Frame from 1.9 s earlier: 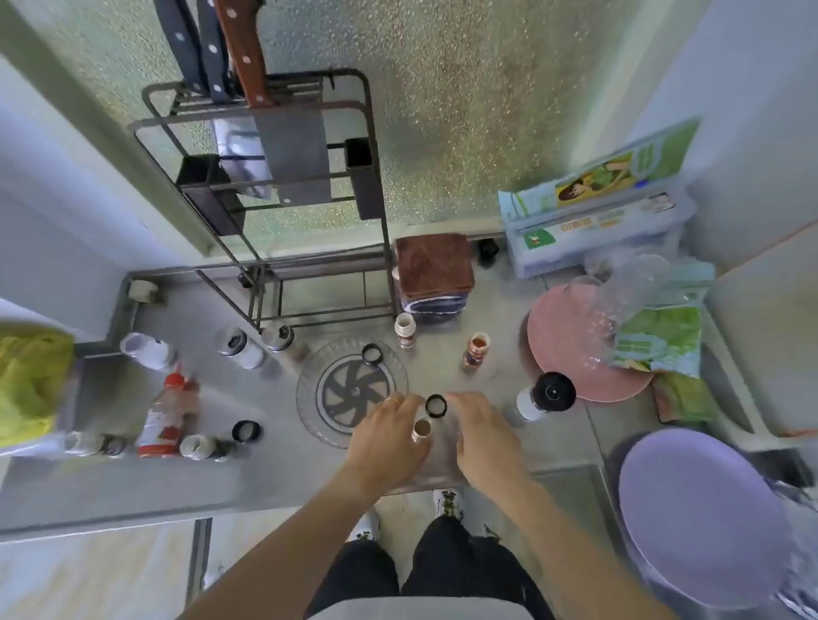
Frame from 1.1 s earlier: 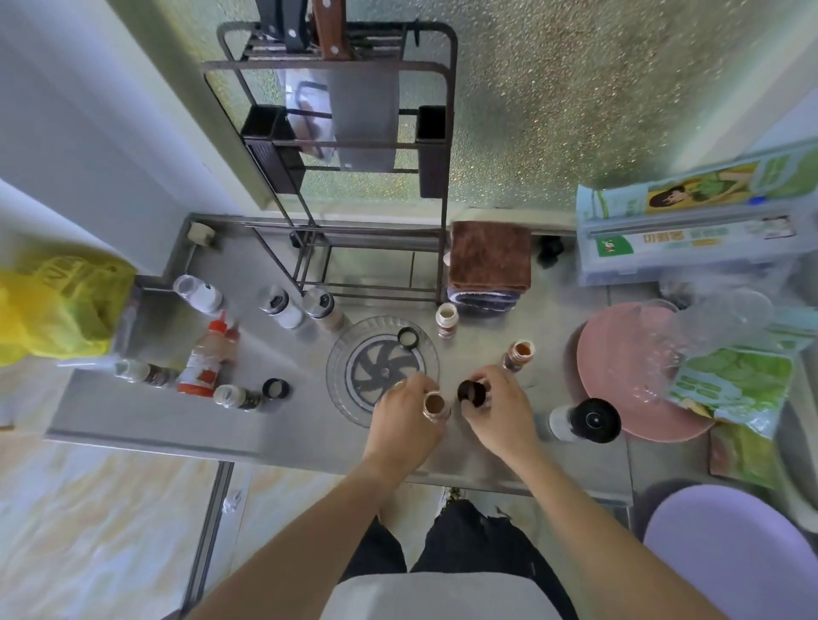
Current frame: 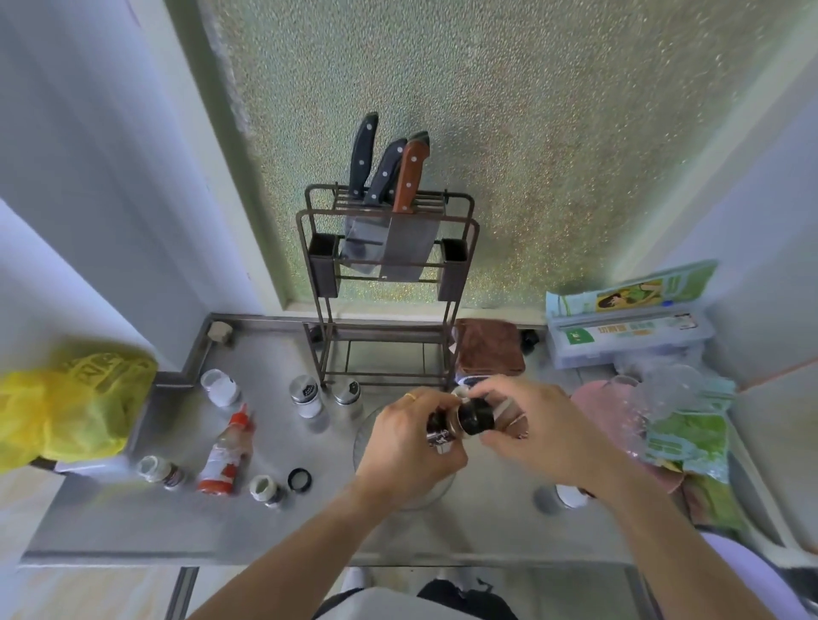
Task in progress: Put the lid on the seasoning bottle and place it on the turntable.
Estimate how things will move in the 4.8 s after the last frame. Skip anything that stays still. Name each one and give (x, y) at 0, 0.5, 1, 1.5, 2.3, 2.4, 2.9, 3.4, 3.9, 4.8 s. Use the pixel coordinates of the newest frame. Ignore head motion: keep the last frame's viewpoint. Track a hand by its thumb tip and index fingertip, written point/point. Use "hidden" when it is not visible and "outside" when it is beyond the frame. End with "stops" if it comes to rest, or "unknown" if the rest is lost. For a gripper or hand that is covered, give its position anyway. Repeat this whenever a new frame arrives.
dark-label spice jar with brown powder: (444, 426) (439, 436) (428, 446) (381, 477) (390, 474) stops
black screw lid: (476, 415) (469, 427) (460, 432) (384, 457) (389, 462) stops
spice jar with red powder: (520, 429) (520, 429) (520, 429) (520, 429) (520, 429) (518, 430) (529, 419) (521, 382) (528, 368) (507, 395)
black screw lid: (528, 337) (528, 337) (528, 337) (528, 337) (528, 337) (528, 337) (528, 337) (528, 332) (538, 336) (543, 369)
left hand: (457, 442)/(460, 404) (452, 456)/(458, 417) (450, 457)/(449, 424) (377, 473)/(389, 448) (467, 433)/(457, 399) (493, 431)/(487, 399) (534, 422)/(535, 404) (541, 376)/(531, 358) (548, 364)/(539, 346) (537, 401)/(532, 363)
right hand: (474, 436)/(466, 402) (466, 439)/(467, 406) (450, 450)/(460, 426) (377, 464)/(389, 444) (508, 445)/(517, 426) (520, 437)/(532, 412) (533, 401)/(535, 392) (533, 348)/(526, 336) (541, 334)/(545, 322) (552, 388)/(527, 344)

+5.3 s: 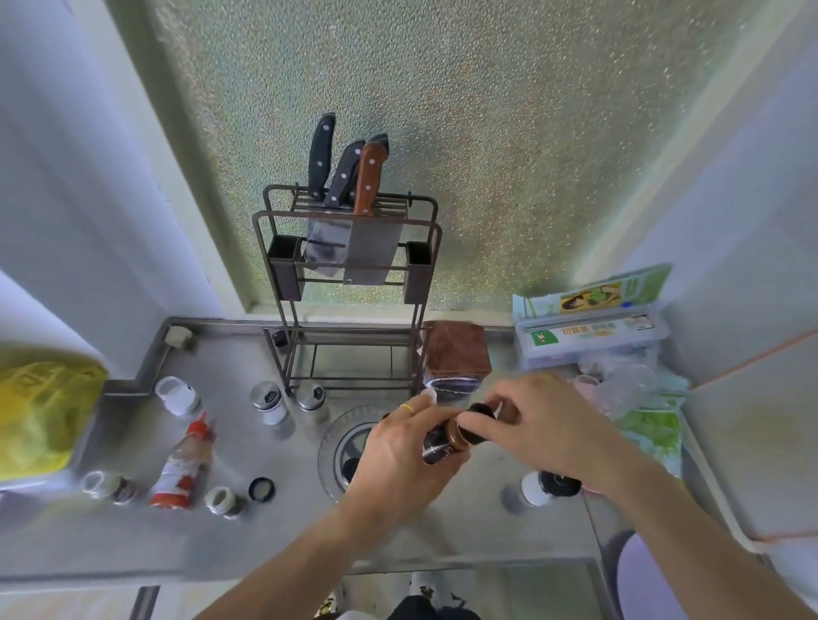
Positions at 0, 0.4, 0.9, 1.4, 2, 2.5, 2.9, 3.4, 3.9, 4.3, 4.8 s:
spice jar with red powder: (444, 441) (433, 452) (429, 466) (404, 498) (404, 460) stops
black screw lid: (477, 421) (466, 441) (458, 457) (425, 489) (410, 447) stops
spice jar with beige powder: (428, 398) (428, 398) (428, 398) (428, 398) (428, 398) (428, 398) (427, 394) (352, 395) (345, 405) (349, 387) (351, 398)
black screw lid: (390, 423) (390, 423) (390, 423) (390, 423) (390, 423) (390, 423) (390, 423) (390, 423) (382, 413) (383, 354) (378, 373)
left hand: (468, 451)/(468, 417) (457, 469)/(460, 431) (454, 482)/(452, 449) (421, 511)/(420, 487) (395, 479)/(403, 446) (390, 433)/(402, 405) (410, 409)/(408, 379) (366, 395)/(353, 377) (355, 405)/(342, 386) (363, 388)/(354, 361) (370, 406)/(368, 369)
right hand: (457, 423)/(478, 409) (462, 460)/(466, 429) (450, 479)/(457, 441) (409, 503)/(421, 479) (404, 450)/(411, 439) (434, 407)/(438, 382) (423, 395)/(425, 381) (381, 390)/(374, 382) (380, 417)/(366, 399) (374, 360)/(389, 346) (379, 385)/(351, 351)

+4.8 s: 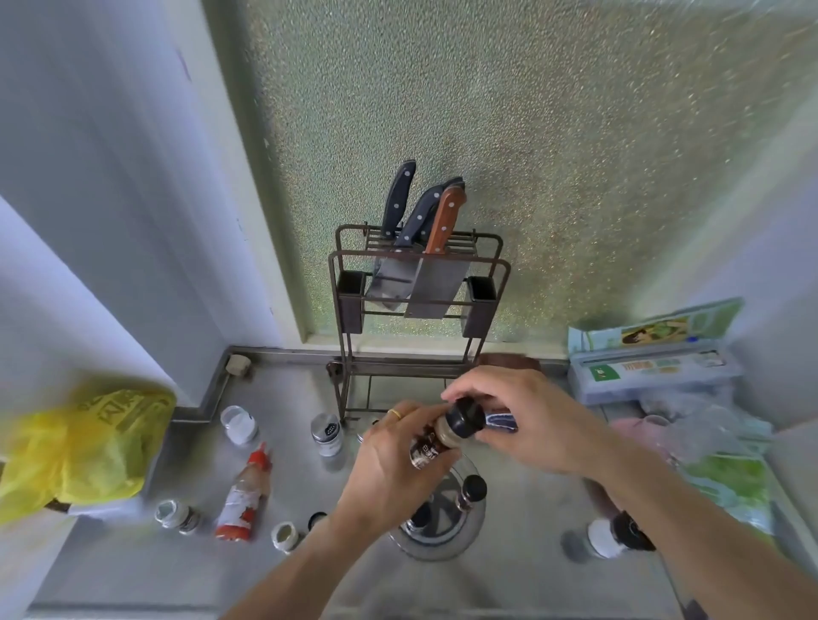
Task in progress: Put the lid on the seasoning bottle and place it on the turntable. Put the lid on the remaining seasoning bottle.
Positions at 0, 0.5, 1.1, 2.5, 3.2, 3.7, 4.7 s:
spice jar with beige powder: (435, 440) (429, 446) (426, 449) (502, 530) (495, 529) stops
black screw lid: (465, 415) (461, 428) (456, 432) (508, 521) stops
white-label spice jar: (286, 537) (286, 537) (286, 537) (286, 537) (288, 537) (290, 536) (318, 491)
black screw lid: (317, 520) (317, 520) (317, 520) (317, 520) (317, 520) (308, 521) (339, 470)
left hand: (460, 450)/(455, 411) (453, 462)/(452, 418) (449, 464)/(450, 424) (440, 518)/(439, 489) (315, 487)/(308, 467) (292, 551)/(290, 510) (330, 494)/(326, 468)
right hand: (471, 430)/(445, 395) (455, 447)/(452, 412) (453, 437)/(467, 432) (505, 532)/(512, 509) (375, 450)/(379, 422) (318, 536)/(307, 516) (322, 480)/(339, 457)

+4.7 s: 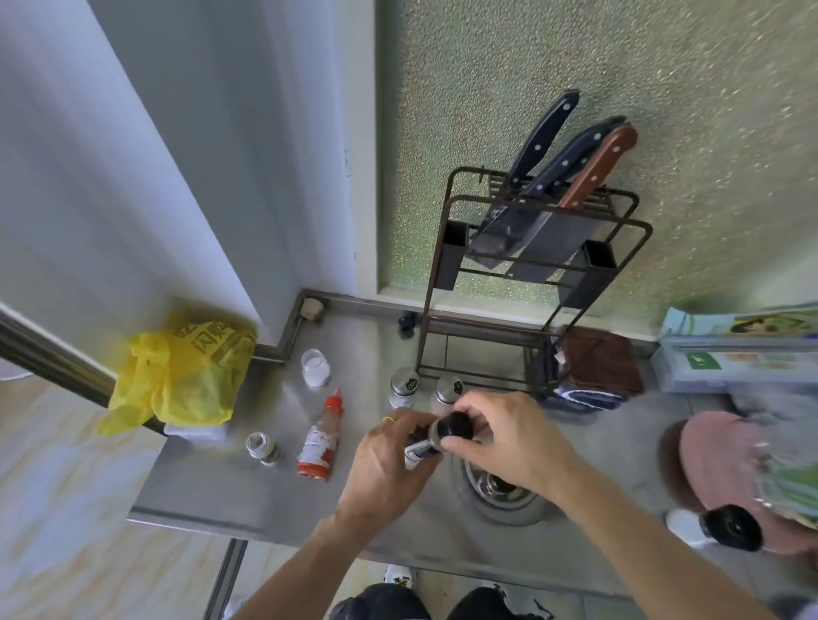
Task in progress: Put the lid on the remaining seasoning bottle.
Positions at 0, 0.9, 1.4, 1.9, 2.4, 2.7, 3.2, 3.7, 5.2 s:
white-label spice jar: (423, 446) (421, 456) (419, 466) (413, 459) (417, 467) stops
black screw lid: (454, 430) (449, 450) (446, 458) (423, 444) (420, 458) stops
white-label spice jar: (263, 447) (263, 447) (263, 447) (263, 447) (263, 447) (263, 447) (271, 428) (309, 382) (419, 442)
black screw lid: (408, 321) (408, 321) (408, 321) (408, 321) (408, 321) (408, 321) (408, 321) hidden (455, 417)
left hand: (441, 452)/(439, 426) (435, 466)/(436, 442) (434, 478)/(433, 452) (418, 466)/(419, 438) (376, 477)/(390, 446) (305, 441)/(301, 419) (279, 420)/(272, 402) (317, 374)/(315, 366) (444, 456)/(438, 384)
right hand: (444, 438)/(454, 417) (454, 430)/(475, 441) (449, 481)/(441, 445) (409, 452)/(426, 433) (415, 469)/(418, 444) (369, 435)/(378, 407) (380, 343)/(377, 324) (389, 331)/(391, 318) (441, 439)/(453, 390)

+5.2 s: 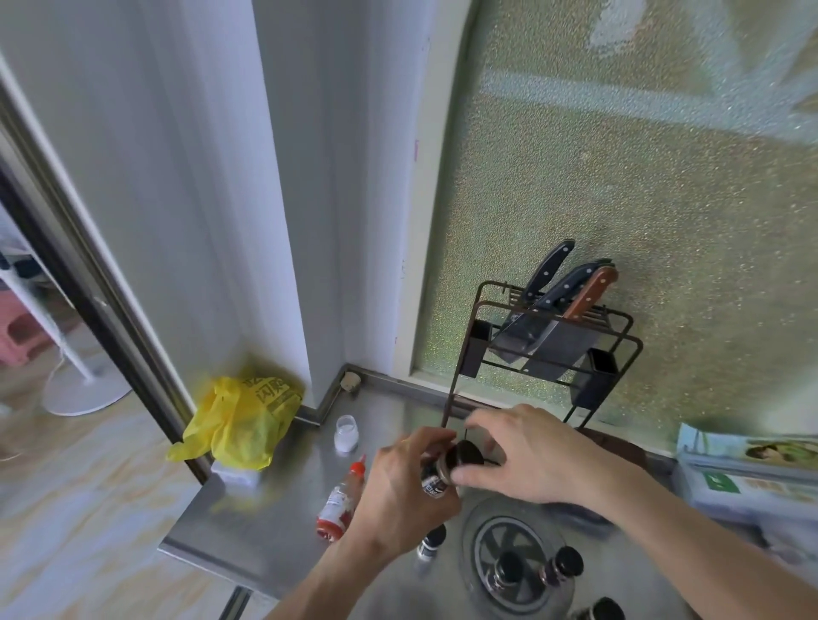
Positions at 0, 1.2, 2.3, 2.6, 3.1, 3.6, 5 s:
white-label spice jar: (436, 478) (383, 482) hidden hidden hidden (297, 498) (297, 498)
black screw lid: (465, 458) (399, 457) hidden hidden hidden (293, 481) (293, 481)
clear jar of white salt: (346, 435) (346, 435) (346, 435) (347, 432) (347, 438) (378, 382) (464, 415)
beige jar lid: (350, 382) (350, 382) (350, 382) (348, 380) (352, 394) (404, 341) (502, 377)
left hand: (454, 491)/(455, 433) (399, 489)/(392, 452) (333, 461)/(308, 434) (351, 422)/(345, 393) (344, 433)/(344, 413) (392, 385)/(378, 354) (465, 385)/(483, 386)
right hand: (453, 470)/(465, 438) (374, 457)/(394, 441) (352, 413)/(363, 403) (343, 376)/(351, 366) (354, 390)/(353, 377) (383, 345)/(388, 321) (505, 412)/(479, 354)

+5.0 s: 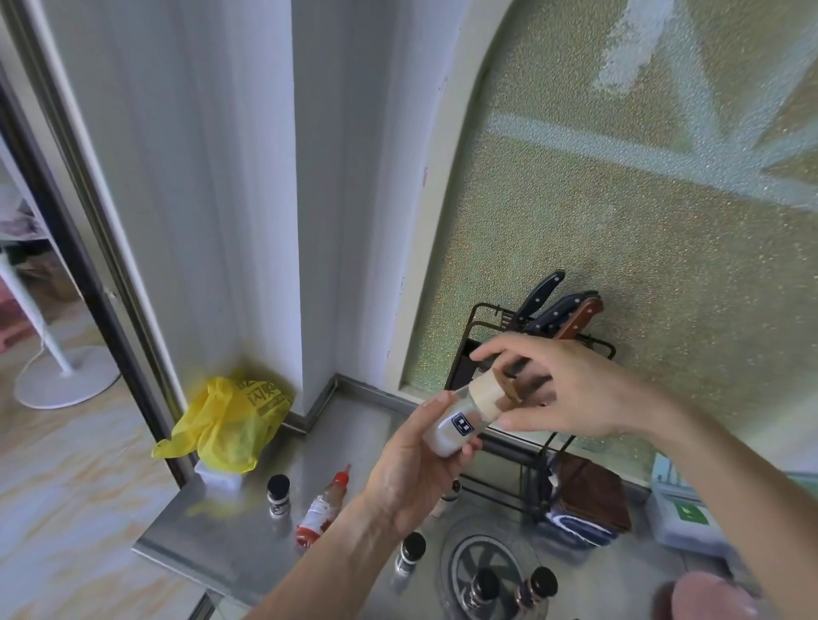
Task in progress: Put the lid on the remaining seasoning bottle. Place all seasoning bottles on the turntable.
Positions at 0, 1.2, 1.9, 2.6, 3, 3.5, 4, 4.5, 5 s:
clear jar of white salt: (455, 427) (439, 446) (371, 522) (372, 529) stops
beige jar lid: (493, 392) (474, 411) hidden hidden (375, 513) stops
red-capped sauce squeeze bottle: (321, 514) (321, 514) (321, 514) (344, 484) (472, 478) (487, 508) (493, 524) (501, 521) (501, 521)
steel-topped shaker with brownish seasoning: (446, 496) (446, 496) (446, 496) (446, 496) (446, 496) (446, 496) (446, 496) (452, 497) (468, 549)
left hand: (459, 396)/(476, 400) (445, 418)/(461, 416) (336, 522)/(329, 499) (353, 506)/(340, 472) (472, 503)/(464, 455) (470, 546)/(481, 512) (445, 499)/(465, 469) (459, 503)/(468, 476) (471, 548)/(491, 515)
right hand: (496, 423)/(475, 368) (467, 433)/(477, 410) (392, 502)/(384, 489) (379, 476)/(401, 454) (483, 462)/(489, 451) (488, 502)/(495, 494) (500, 525)/(501, 506) (537, 535)/(540, 502) (530, 550)/(535, 519)

